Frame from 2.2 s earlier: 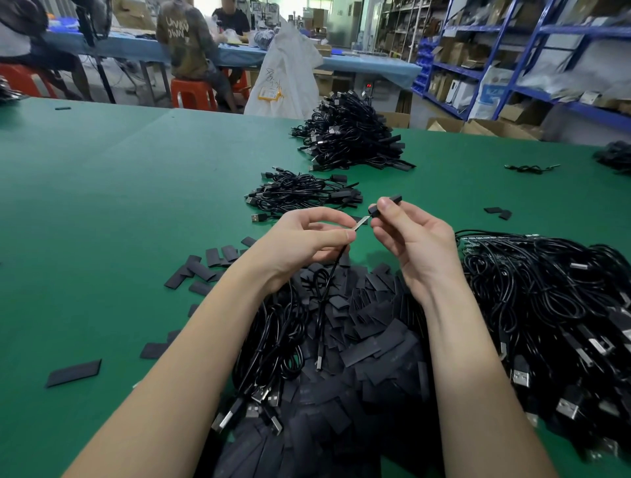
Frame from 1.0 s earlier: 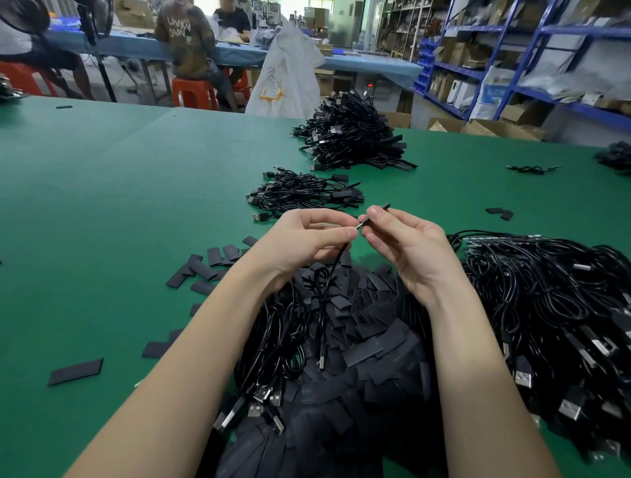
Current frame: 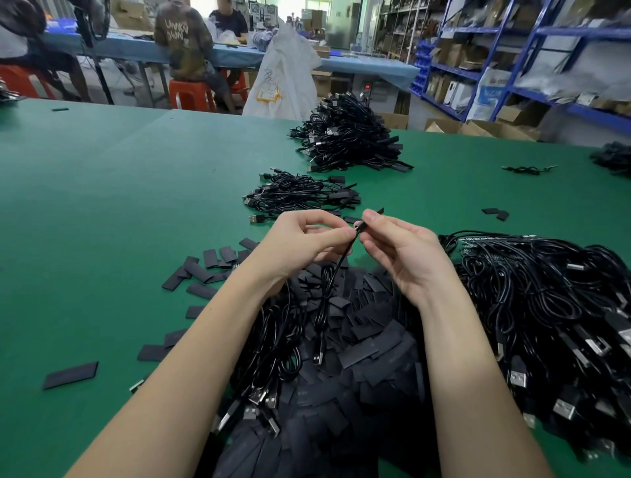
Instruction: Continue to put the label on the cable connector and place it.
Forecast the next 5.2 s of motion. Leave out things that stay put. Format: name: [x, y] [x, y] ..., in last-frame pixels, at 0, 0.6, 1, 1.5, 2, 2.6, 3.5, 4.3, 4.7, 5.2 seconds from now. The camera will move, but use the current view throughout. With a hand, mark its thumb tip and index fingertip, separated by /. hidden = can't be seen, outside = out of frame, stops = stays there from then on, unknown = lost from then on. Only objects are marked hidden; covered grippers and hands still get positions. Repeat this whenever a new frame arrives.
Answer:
black USB cable with small circuit board: [326, 284] [316, 286] [315, 285] [322, 283] [324, 283] [323, 281] [323, 277] [323, 277] [327, 275] [324, 191]
flat black sleeve label: [370, 220] [364, 223] [363, 225] [361, 217] [363, 214] [361, 215] [355, 209] [359, 210] [366, 205] hidden
left hand: [351, 235]/[349, 234] [346, 238]/[343, 236] [345, 236]/[345, 235] [348, 234]/[346, 234] [348, 233]/[350, 238] [352, 230]/[349, 231] [349, 228]/[348, 231] [351, 232]/[350, 233] [350, 238]/[348, 239] [342, 165]/[348, 169]
right hand: [364, 215]/[362, 219] [355, 220]/[356, 223] [354, 223]/[354, 227] [363, 209]/[368, 194] [362, 208]/[367, 194] [358, 208]/[365, 196] [348, 205]/[364, 183] [352, 207]/[363, 194] [386, 190]/[393, 188] [392, 204]/[376, 214]

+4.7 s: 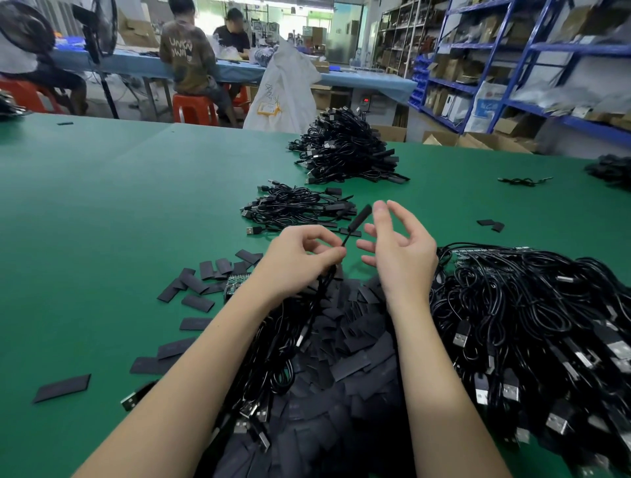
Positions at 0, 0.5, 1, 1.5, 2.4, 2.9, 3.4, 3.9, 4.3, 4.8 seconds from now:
black USB cable with small circuit board: [321, 287] [320, 204] hidden hidden hidden hidden hidden hidden hidden hidden
bunch of cables on circuit board strip: [271, 353] [271, 353] [271, 353] [271, 353] [248, 352] [246, 356] [248, 350] stops
left hand: [344, 250]/[342, 251] [337, 178]/[343, 182] [331, 201]/[328, 200] [279, 211]/[281, 239] [274, 210]/[272, 254] [272, 198]/[283, 254] [288, 212]/[286, 223] [297, 237]/[296, 228] [297, 241]/[305, 232] [303, 235]/[299, 227]
right hand: [378, 203]/[386, 201] [385, 217]/[370, 227] [360, 229]/[352, 234] [277, 267]/[276, 271] [271, 270]/[277, 265] [278, 265]/[282, 257] [303, 239]/[310, 234] [330, 230]/[328, 232] [316, 278]/[316, 274] [327, 280]/[324, 277]

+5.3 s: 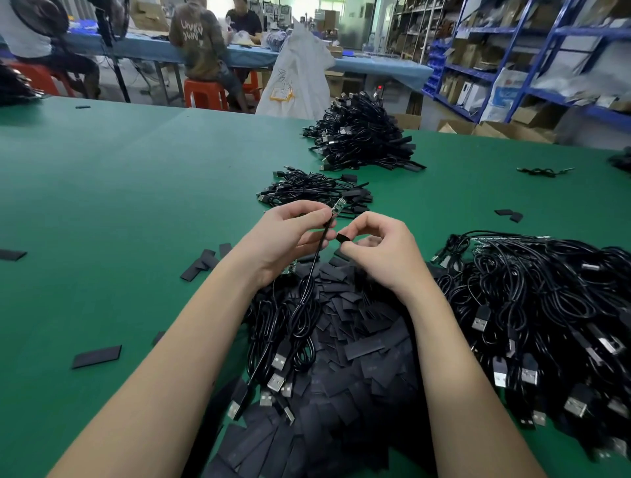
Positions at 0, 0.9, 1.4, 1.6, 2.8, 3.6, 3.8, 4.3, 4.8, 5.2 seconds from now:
flat black sleeve label: [344, 239] [336, 225] [339, 225] [341, 231] [376, 199] [368, 209] [367, 204] [374, 206] [379, 213] [371, 213]
left hand: [330, 214]/[332, 214] [331, 212]/[332, 212] [332, 213]/[332, 213] [334, 214]/[334, 214] [346, 219]/[347, 218] [345, 224]/[344, 222] [344, 223]/[346, 219] [350, 231]/[350, 224] stops
right hand: [344, 249]/[347, 244] [328, 233]/[340, 230] [336, 233]/[335, 228] [340, 236]/[336, 227] [369, 201]/[373, 199] [359, 201]/[363, 210] [364, 209]/[364, 195] [369, 216]/[366, 199] [377, 210]/[373, 206] [368, 212]/[362, 209]

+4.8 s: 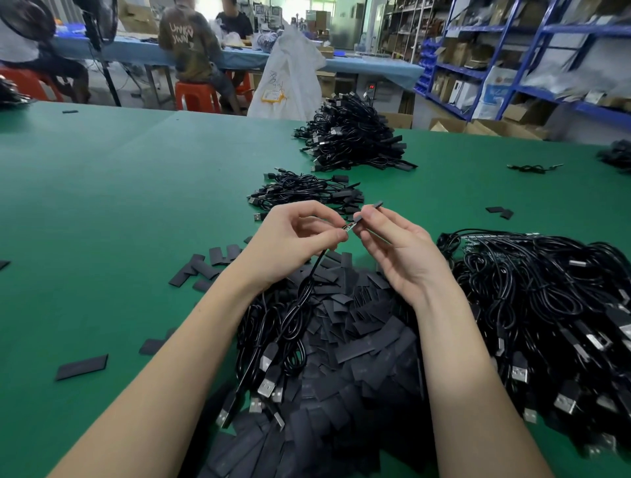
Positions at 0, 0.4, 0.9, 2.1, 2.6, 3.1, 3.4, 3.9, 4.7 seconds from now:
black USB cable with small circuit board: [295, 307] [294, 308] [296, 307] [297, 304] [299, 306] [300, 306] [300, 306] [305, 302] [310, 201]
flat black sleeve label: [368, 214] [359, 214] [358, 214] [355, 213] [350, 207] [350, 209] [348, 210] [357, 209] [382, 181]
left hand: [344, 237]/[342, 230] [342, 235]/[341, 230] [343, 233]/[335, 224] [342, 230]/[338, 228] [340, 228]/[341, 228] [340, 227]/[342, 229] [339, 226]/[340, 230] [338, 242]/[335, 240] [334, 179]/[338, 185]
right hand: [366, 211]/[362, 207] [356, 214]/[351, 210] [354, 215]/[352, 211] [351, 212]/[349, 209] [349, 209]/[355, 188] [350, 209]/[355, 190] [347, 210]/[353, 193] [355, 209]/[370, 184] [388, 213]/[383, 210]

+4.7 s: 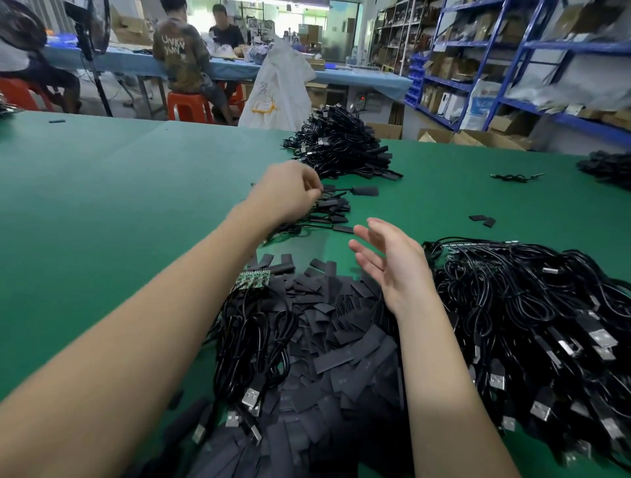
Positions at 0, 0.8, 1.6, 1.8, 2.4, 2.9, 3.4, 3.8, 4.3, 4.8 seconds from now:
bunch of cables on circuit board strip: [251, 340] [251, 340] [247, 323] [248, 323] [241, 333] [243, 335] [244, 334] [243, 333] [241, 349] [241, 349]
black USB cable with small circuit board: hidden hidden [302, 312] [303, 314] [299, 322] [300, 324] [300, 323] [298, 322] [288, 314] [283, 317]
left hand: [317, 189]/[322, 195] [289, 225]/[290, 230] [292, 247]/[288, 239] [288, 248]/[291, 238] [285, 248]/[297, 247] [288, 251]/[299, 248] [292, 249]/[299, 246] [268, 219]/[268, 237] [270, 216]/[278, 231] [264, 248]/[259, 237]
right hand: [370, 222]/[365, 219] [313, 244]/[301, 246] [287, 249]/[288, 239] [285, 246]/[296, 240] [289, 249]/[285, 243] [291, 249]/[290, 245] [298, 242]/[292, 238] [300, 243]/[300, 243] [303, 238]/[292, 222] [289, 276]/[273, 268]

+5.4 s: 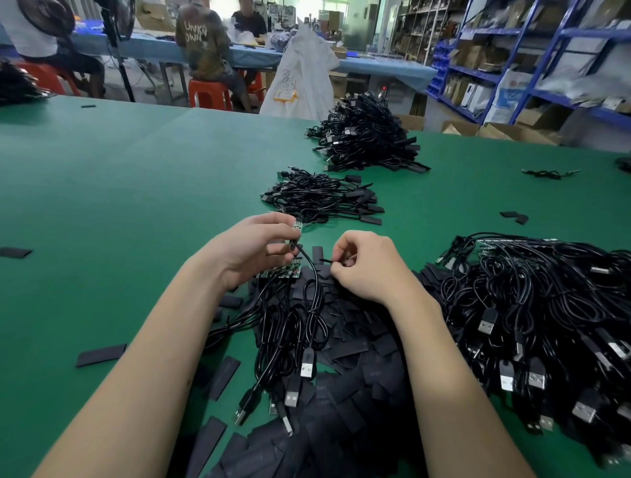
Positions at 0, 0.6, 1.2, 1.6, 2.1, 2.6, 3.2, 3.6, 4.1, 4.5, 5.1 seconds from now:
black USB cable with small circuit board: [315, 307] [320, 310] [328, 310] [333, 307] [335, 309] [335, 310] [328, 296] stops
flat black sleeve label: [332, 261] [329, 254] [365, 214] [375, 208] [375, 221] [366, 227] [390, 218] [387, 222] [382, 221] [373, 216] [369, 216]
left hand: [301, 236]/[298, 224] [314, 240]/[311, 230] [332, 233]/[333, 227] [341, 232]/[346, 225] [344, 239]/[346, 228] [346, 234]/[349, 225] [360, 237]/[360, 228] [357, 239]/[362, 239] [358, 238]/[359, 232] [359, 234]/[353, 232] [356, 233]/[350, 233]
right hand: [335, 265]/[334, 264] [325, 266]/[329, 253] [355, 223]/[360, 210] [370, 214]/[375, 202] [372, 228]/[372, 212] [364, 236]/[363, 219] [386, 218]/[387, 211] [383, 223]/[378, 215] [379, 221]/[375, 214] [375, 209]/[376, 199] [367, 211]/[371, 201]

